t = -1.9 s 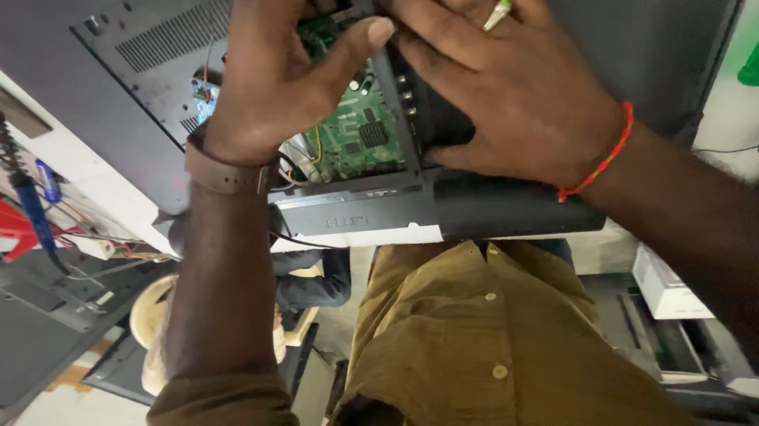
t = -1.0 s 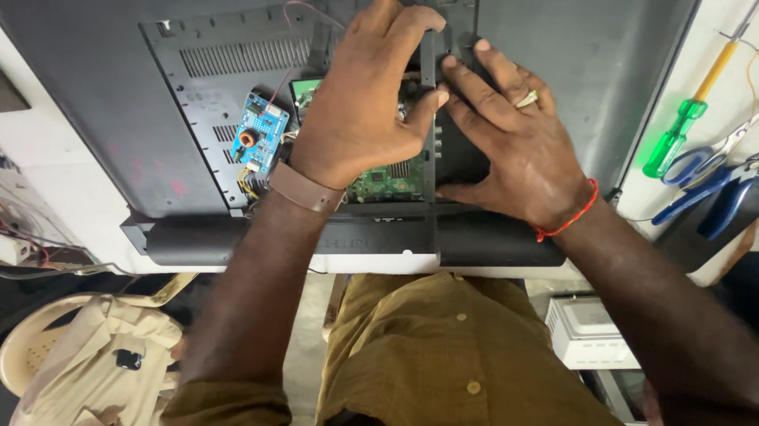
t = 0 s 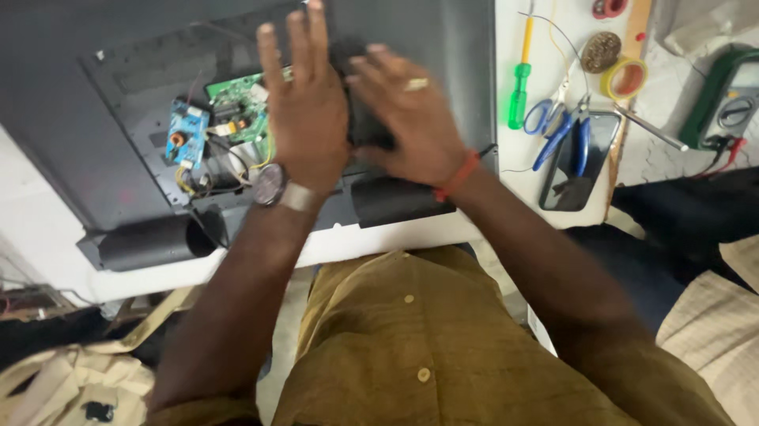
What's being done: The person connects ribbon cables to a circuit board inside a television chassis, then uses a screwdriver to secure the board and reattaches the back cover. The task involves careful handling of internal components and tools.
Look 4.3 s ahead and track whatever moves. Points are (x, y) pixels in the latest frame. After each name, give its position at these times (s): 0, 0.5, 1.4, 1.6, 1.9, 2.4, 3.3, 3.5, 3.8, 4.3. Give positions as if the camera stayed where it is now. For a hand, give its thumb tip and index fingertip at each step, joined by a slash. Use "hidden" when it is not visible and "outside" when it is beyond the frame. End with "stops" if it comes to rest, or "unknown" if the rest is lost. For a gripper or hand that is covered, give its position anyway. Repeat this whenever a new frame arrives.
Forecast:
green and yellow screwdriver: (523, 69) (527, 68) (334, 21) (306, 39) (294, 45) (297, 48) (299, 57) (290, 66) (295, 61) (296, 61)
left hand: (337, 99)/(325, 57) (309, 100)/(299, 52) (378, 143)/(374, 105) (381, 132)/(376, 102) (379, 134)/(384, 121) (374, 136)/(383, 118) (383, 141)/(381, 105) (388, 147)/(392, 109) (387, 145)/(389, 103) (387, 142)/(380, 104)
right hand: (370, 147)/(367, 76) (513, 102)/(532, 92) (349, 25)/outside (313, 34)/outside (299, 41)/outside (302, 48)/outside (307, 56)/(265, 9) (304, 67)/(254, 24) (309, 69)/(257, 21) (315, 68)/(257, 14)

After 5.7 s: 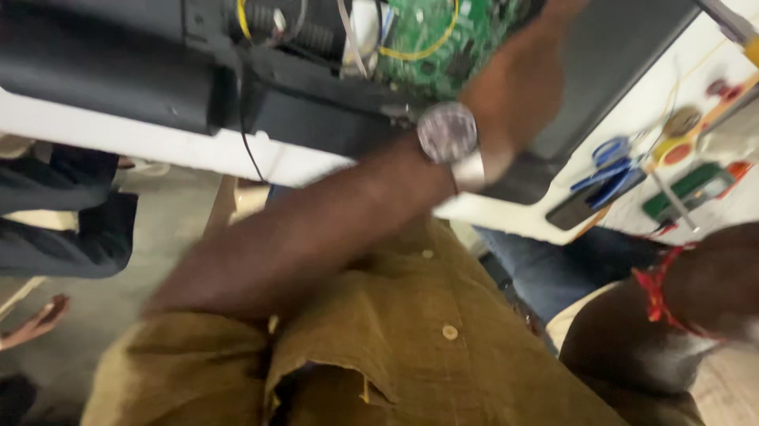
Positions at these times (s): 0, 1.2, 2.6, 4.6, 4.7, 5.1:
green and yellow screwdriver: (745, 41) (554, 180) (678, 182) hidden hidden hidden
left hand: (517, 61)/(530, 30) (550, 72)/(537, 76) (519, 77)/(525, 77) (295, 31)/(290, 13) (215, 89)/(229, 99) (255, 227)/(245, 204)
right hand: (668, 232)/(717, 194) (544, 240)/(620, 233) (649, 206)/(699, 204) unknown

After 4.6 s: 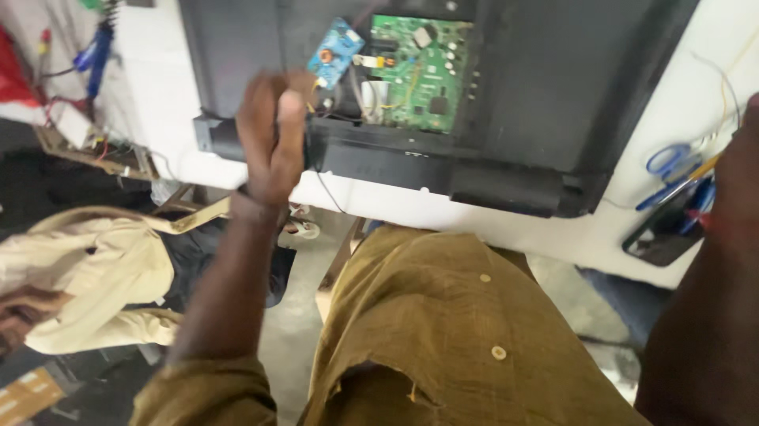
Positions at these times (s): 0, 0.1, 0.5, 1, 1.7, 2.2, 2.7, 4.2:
black plastic back cover: hidden hidden hidden hidden outside outside (73, 256) (343, 266)
black power cord: (328, 193) (328, 193) (328, 193) (328, 193) (328, 193) (328, 193) (328, 193) (452, 176)
left hand: (292, 96)/(301, 92) (279, 146)/(292, 154) (331, 256)/(327, 242) (274, 244)/(296, 256) outside outside (165, 260)/(154, 243) (301, 312)/(294, 309)

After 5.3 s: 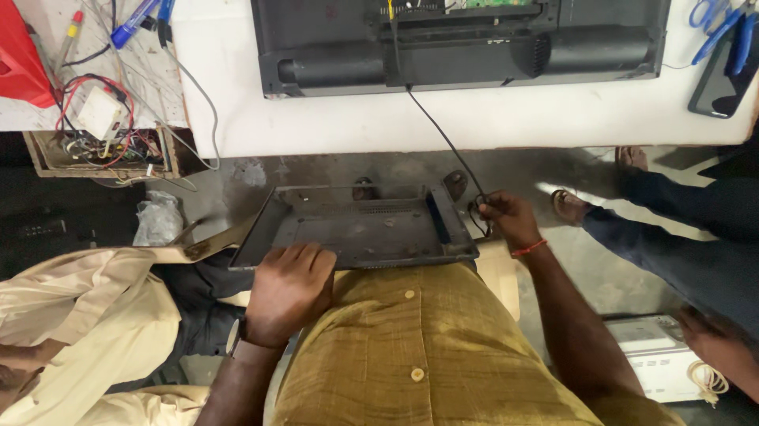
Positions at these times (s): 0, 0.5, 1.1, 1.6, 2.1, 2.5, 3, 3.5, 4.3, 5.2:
black plastic back cover: (356, 230) (355, 238) (377, 253) (383, 233) (403, 230) (421, 231) (424, 232) (416, 219) (412, 220) (420, 223)
black power cord: (465, 166) (445, 160) (325, 181) (342, 188) (372, 219) (385, 221) (458, 236) (437, 239) (387, 196) (299, 175)
left hand: (325, 267)/(325, 264) (335, 279)/(324, 271) (352, 270)/(369, 215) (356, 256)/(354, 226) (374, 255)/(377, 238) (382, 257)/(394, 237) (389, 252)/(402, 238) (394, 249)/(397, 240) (383, 240)/(418, 210) (378, 235)/(403, 203)
right hand: (481, 206)/(483, 202) (492, 198)/(491, 199) (406, 230)/(389, 210) (512, 227)/(504, 207) (465, 234)/(433, 213) (447, 217)/(417, 191) (509, 154)/(490, 178) (463, 227)/(442, 201) (467, 232)/(444, 201) (473, 198)/(465, 186)

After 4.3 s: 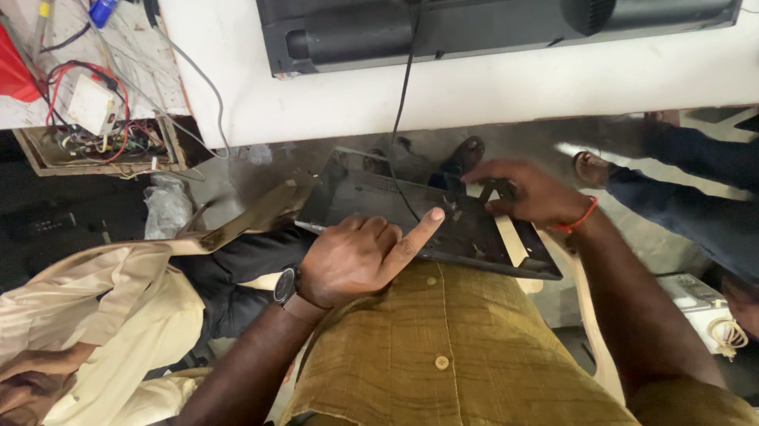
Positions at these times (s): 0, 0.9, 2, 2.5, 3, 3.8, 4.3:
black plastic back cover: (427, 219) (434, 213) (319, 225) (304, 210) (290, 202) (291, 196) (286, 190)
black power cord: (396, 183) (340, 170) stops
red and white connector wire: hidden hidden hidden (306, 62) (336, 67) (322, 73) (341, 59)
left hand: (394, 238)/(435, 211) (388, 234)/(418, 204) (307, 291)/(295, 250) (297, 266)/(294, 226) (284, 247)/(288, 216) (306, 245)/(290, 211) (294, 231)/(282, 209)
right hand: (483, 214)/(458, 180) (492, 179)/(483, 164) (326, 54)/(315, 60) (301, 31)/(285, 32) (337, 32)/(320, 32) (331, 44)/(311, 44) (355, 15)/(330, 18)

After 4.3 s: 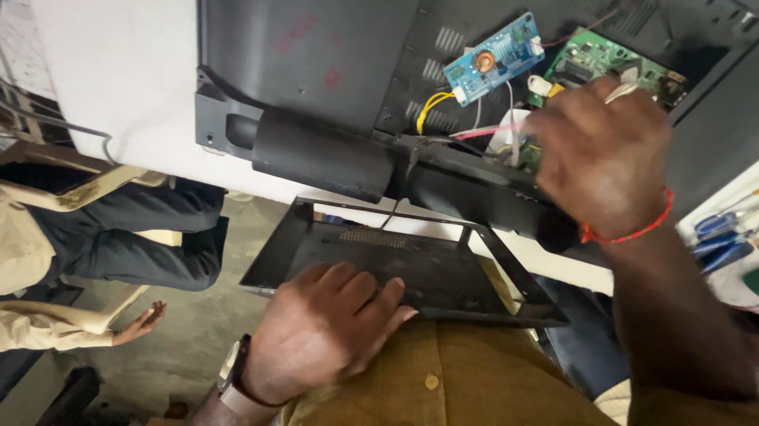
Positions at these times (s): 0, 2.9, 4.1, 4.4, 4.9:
black plastic back cover: (401, 266) hidden (420, 278) (424, 290) (435, 270)
red and white connector wire: (477, 131) (470, 170) (465, 141) (489, 133) (489, 133)
right hand: (552, 132)/(534, 125) (544, 172)/(532, 159) (494, 194)/(497, 164) (492, 204)/(506, 180) (503, 291)/(536, 249)

